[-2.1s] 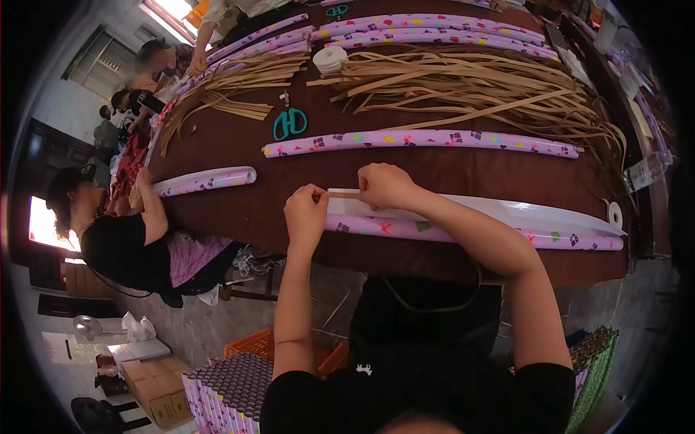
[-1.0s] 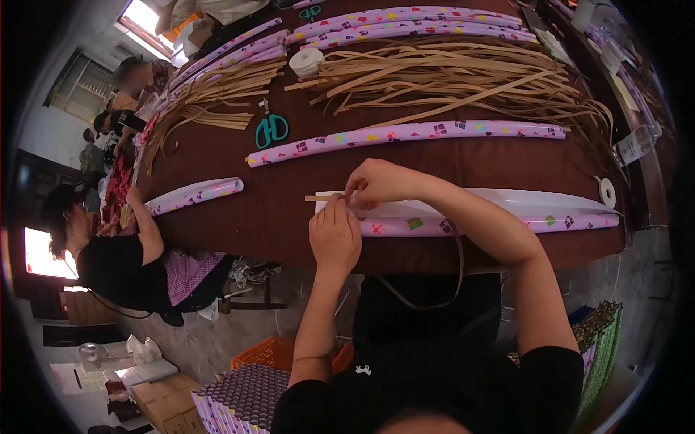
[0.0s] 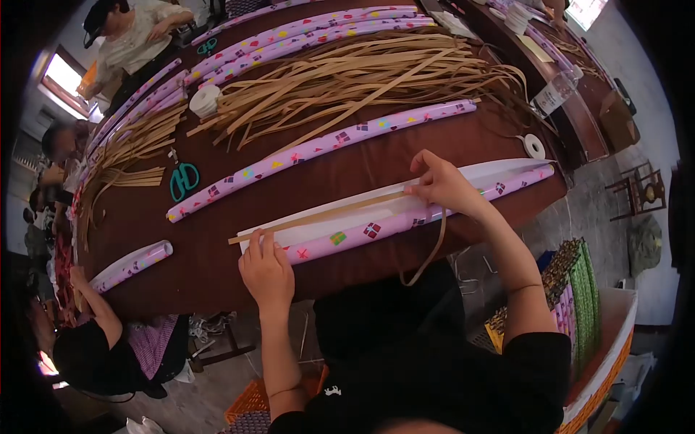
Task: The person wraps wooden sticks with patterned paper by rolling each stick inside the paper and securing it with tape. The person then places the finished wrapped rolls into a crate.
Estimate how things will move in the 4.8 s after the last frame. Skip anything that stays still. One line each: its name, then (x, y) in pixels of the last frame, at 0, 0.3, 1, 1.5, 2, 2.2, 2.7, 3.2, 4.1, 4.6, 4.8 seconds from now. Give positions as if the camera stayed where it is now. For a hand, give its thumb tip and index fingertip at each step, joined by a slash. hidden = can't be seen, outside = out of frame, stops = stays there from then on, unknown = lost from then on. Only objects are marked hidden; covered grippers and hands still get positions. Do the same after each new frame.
thin brown wooden strip: (386, 197) (388, 195) (388, 195) (371, 200) (392, 193) (396, 191) (405, 199) (417, 192) (415, 193) (412, 194) (404, 198)
purple patterned wrapping paper: (391, 219) (393, 219) (392, 220) (409, 212) (406, 213) (411, 213) (403, 213) (423, 209) (421, 211) (414, 211) (421, 210)
left hand: (275, 246)/(271, 233) (275, 246)/(270, 233) (277, 248)/(269, 234) (410, 217)/(400, 201) (409, 230)/(402, 204) (407, 232)/(402, 206) (377, 248)/(371, 226) (371, 249)/(366, 227) (366, 252)/(361, 230) (372, 255)/(367, 229) (370, 253)/(367, 227)
right hand: (408, 192)/(416, 174) (403, 191)/(414, 172) (403, 191)/(413, 171) (400, 191)/(413, 168) (401, 190)/(419, 165) (405, 190)/(419, 164) (523, 194)/(514, 193) (536, 166)/(534, 164) (520, 165)/(526, 159) (548, 164)/(560, 157) (497, 174)/(508, 148)

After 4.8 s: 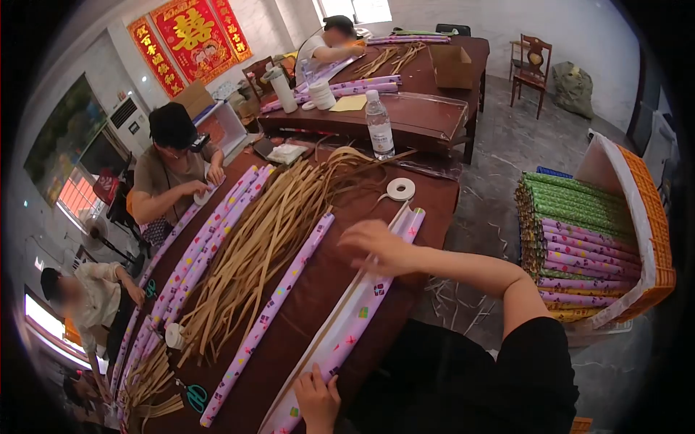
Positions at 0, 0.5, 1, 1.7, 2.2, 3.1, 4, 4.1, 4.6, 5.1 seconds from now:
thin brown wooden strip: (325, 329) (301, 345) (297, 335) hidden hidden hidden hidden hidden hidden hidden
purple patterned wrapping paper: (347, 323) (337, 321) (321, 319) (330, 313) (313, 321) (313, 317) (312, 317) (312, 317) (308, 322) (296, 338)
left hand: (333, 377)/(314, 364) (314, 369)/(297, 359) (309, 364)/(294, 359) (306, 368)/(295, 348) (292, 367)/(286, 344) (289, 363)/(281, 342) stops
right hand: (358, 265)/(344, 244) (329, 326)/(326, 317) (320, 320)/(313, 314) (330, 320)/(328, 319) (337, 297)/(321, 293) (375, 216)/(376, 228) (363, 226)/(364, 229) (365, 226)/(364, 229) (376, 229)/(369, 236) (334, 303)/(303, 298)

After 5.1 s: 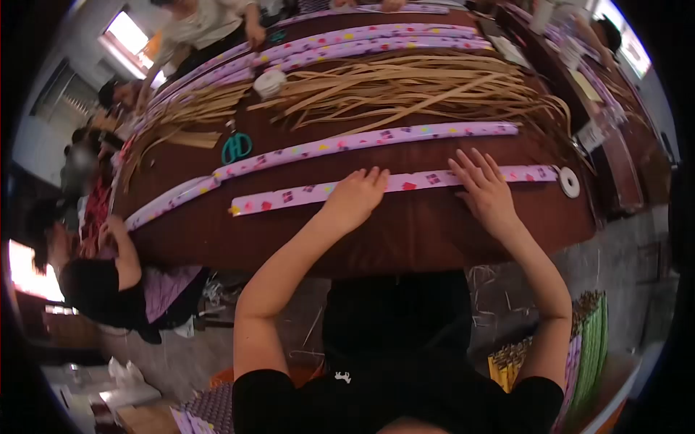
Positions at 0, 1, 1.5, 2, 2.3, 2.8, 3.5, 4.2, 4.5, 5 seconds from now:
purple patterned wrapping paper: (402, 182) (403, 180) (410, 178) (439, 172) stops
left hand: (365, 193)/(383, 172) (365, 187)/(385, 164) (370, 190)/(383, 165) (432, 165)/(422, 147) (432, 173)/(424, 150) unknown
right hand: (463, 193)/(453, 161) (461, 185)/(435, 163) (455, 188)/(428, 171) (449, 194)/(429, 178) (463, 193)/(459, 170) (550, 169)/(545, 181) (547, 166)/(545, 174) (545, 162)/(560, 164) (426, 210)/(434, 158) (505, 191)/(520, 155)

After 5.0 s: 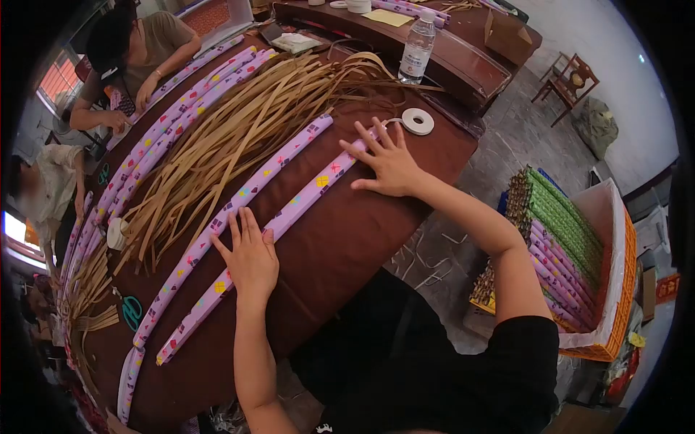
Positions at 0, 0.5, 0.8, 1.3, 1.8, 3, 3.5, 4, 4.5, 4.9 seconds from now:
purple patterned wrapping paper: (279, 226) (273, 227) (273, 224) (277, 224) (276, 224) (232, 272) (220, 286) (219, 282) (239, 264) (242, 258)
right hand: (351, 188)/(343, 144) (309, 233)/(293, 172) (280, 281)/(253, 224) (373, 156)/(382, 115) (338, 189)/(339, 140) (292, 194)/(286, 179) (292, 190)/(286, 177) (241, 277)/(222, 232) (196, 362)/(170, 318) (319, 208)/(314, 159)

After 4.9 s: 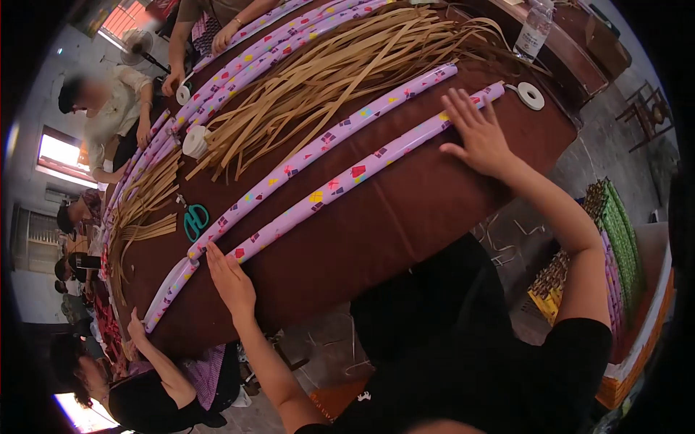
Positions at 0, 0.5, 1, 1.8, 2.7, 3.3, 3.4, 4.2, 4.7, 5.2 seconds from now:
purple patterned wrapping paper: (353, 176) (328, 193) (341, 184) (372, 166) (290, 194) (218, 255) (235, 232) (451, 118) (470, 110) (491, 101)
purple patterned paper roll: (315, 150) (315, 150) (315, 150) (315, 150) (311, 151) (274, 176) (285, 161) (434, 97) (455, 98) (471, 92)
left hand: (228, 257)/(210, 242) (229, 259)/(208, 245) (227, 258)/(208, 246) (226, 257)/(209, 242) (275, 215)/(257, 178) (181, 262)/(177, 210) (203, 211)/(194, 177) (424, 76)/(413, 49) (443, 74)/(428, 38) (472, 69)/(456, 32)
right hand: (441, 146)/(446, 97) (472, 93)/(487, 56) (256, 301)/(233, 252) (477, 126)/(472, 87) (425, 110)/(395, 87) (467, 196)/(465, 158) (474, 230)/(479, 192) (502, 255)/(487, 241) (504, 266)/(492, 248) (511, 265)/(496, 249)

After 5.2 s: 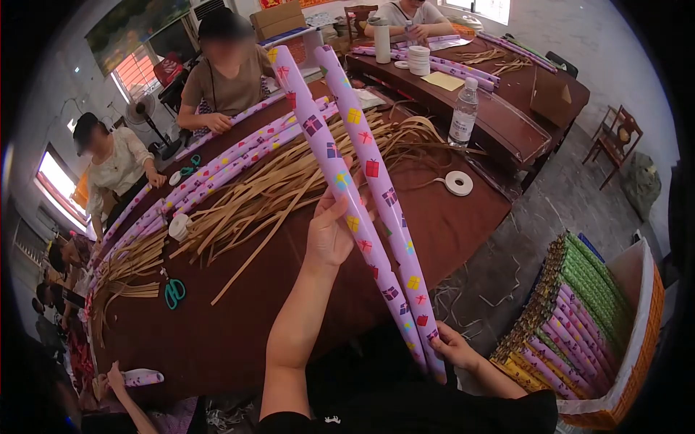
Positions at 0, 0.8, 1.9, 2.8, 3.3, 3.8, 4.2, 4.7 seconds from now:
purple patterned wrapping paper: (354, 220) (388, 210) (558, 321) (593, 329) (594, 321) (596, 316) hidden hidden
purple patterned paper roll: (383, 199) (402, 187) (580, 321) (598, 321) (598, 315) (599, 309) hidden hidden
left hand: (346, 196)/(347, 160) (385, 182)/(388, 156) (459, 276)/(465, 273) (458, 273)/(462, 271) (470, 277)/(475, 276) (440, 300)/(450, 295) (318, 341)/(326, 324) outside/(265, 430)
right hand: (431, 340)/(420, 327) (436, 338)/(426, 323) (541, 318)/(540, 317) (599, 304)/(593, 305) (584, 292)/(590, 307) (562, 278)/(566, 276) (350, 347)/(336, 343) (303, 396)/(290, 401)

